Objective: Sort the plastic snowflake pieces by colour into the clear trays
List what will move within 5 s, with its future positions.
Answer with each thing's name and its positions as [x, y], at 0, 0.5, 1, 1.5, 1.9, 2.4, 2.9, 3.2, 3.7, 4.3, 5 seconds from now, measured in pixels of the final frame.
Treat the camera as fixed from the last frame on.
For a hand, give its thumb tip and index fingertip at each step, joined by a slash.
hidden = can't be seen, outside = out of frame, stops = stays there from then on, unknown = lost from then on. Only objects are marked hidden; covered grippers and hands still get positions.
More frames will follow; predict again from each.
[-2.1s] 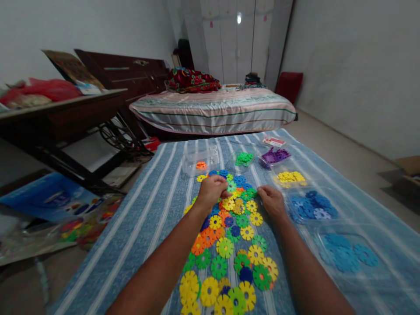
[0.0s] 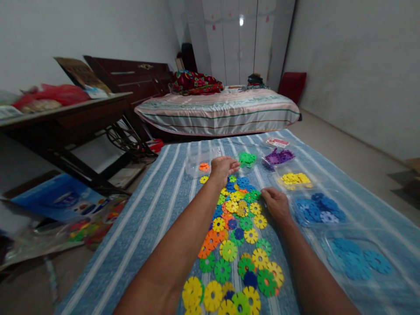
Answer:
yellow snowflake piece: [193, 290] [193, 290] [195, 295] [190, 291] [183, 279] [187, 289] [181, 284] stops
green snowflake piece: hidden hidden hidden [199, 295] [199, 295] [199, 295] [195, 299] [207, 261] hidden hidden hidden
left hand: [238, 164]/[234, 162] [219, 235]/[215, 240] [199, 310]/[202, 288] [191, 295]/[195, 278] [186, 277]/[189, 267] [192, 287]/[198, 283] [192, 300]/[192, 298] [208, 255]/[203, 255] [238, 164]/[234, 163] [206, 262]/[206, 270] [201, 272]/[206, 271]

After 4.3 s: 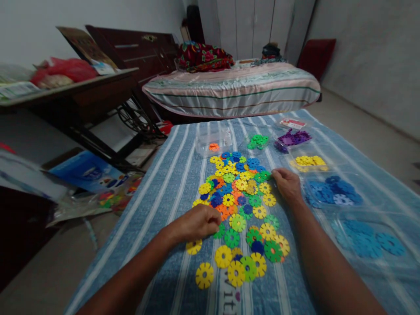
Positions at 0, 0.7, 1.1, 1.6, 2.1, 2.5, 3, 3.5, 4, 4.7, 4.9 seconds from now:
green snowflake piece: [232, 238] [232, 238] [232, 238] [232, 238] [232, 238] [232, 237] [232, 234] [250, 143] hidden hidden hidden
left hand: [216, 229]/[215, 235] [211, 236]/[215, 236] [218, 228]/[210, 228] [247, 140]/[242, 144] [238, 205]/[237, 208] [230, 241]/[224, 239] [232, 234]/[223, 232] [248, 149]/[244, 150] [247, 189]/[245, 191] [253, 243]/[254, 237] [254, 243]/[253, 239]

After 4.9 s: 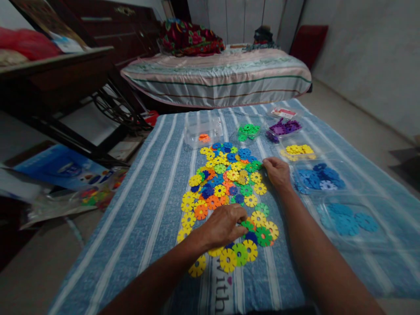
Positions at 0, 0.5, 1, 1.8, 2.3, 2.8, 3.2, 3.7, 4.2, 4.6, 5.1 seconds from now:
green snowflake piece: [247, 227] [242, 229] [243, 162] hidden hidden hidden hidden hidden hidden hidden hidden
green snowflake piece: [263, 236] [263, 236] [263, 236] [263, 236] [266, 236] [259, 211] hidden hidden hidden hidden hidden
left hand: [244, 231]/[244, 228] [239, 231]/[234, 228] [242, 156]/[234, 157] [257, 225]/[257, 226] [261, 242]/[262, 235] [258, 210]/[253, 212] [244, 132]/[242, 133] [253, 183]/[254, 186] [259, 207]/[257, 206] [259, 207]/[259, 208] [264, 215]/[263, 209]

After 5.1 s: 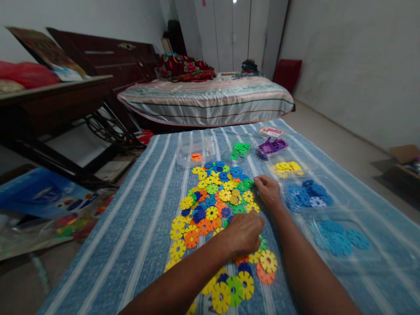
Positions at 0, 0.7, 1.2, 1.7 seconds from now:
green snowflake piece: [261, 242] [263, 245] [262, 247] [248, 209]
left hand: [260, 239]/[259, 232] [261, 250]/[260, 238] [258, 252]/[259, 244] [250, 210]/[244, 209]

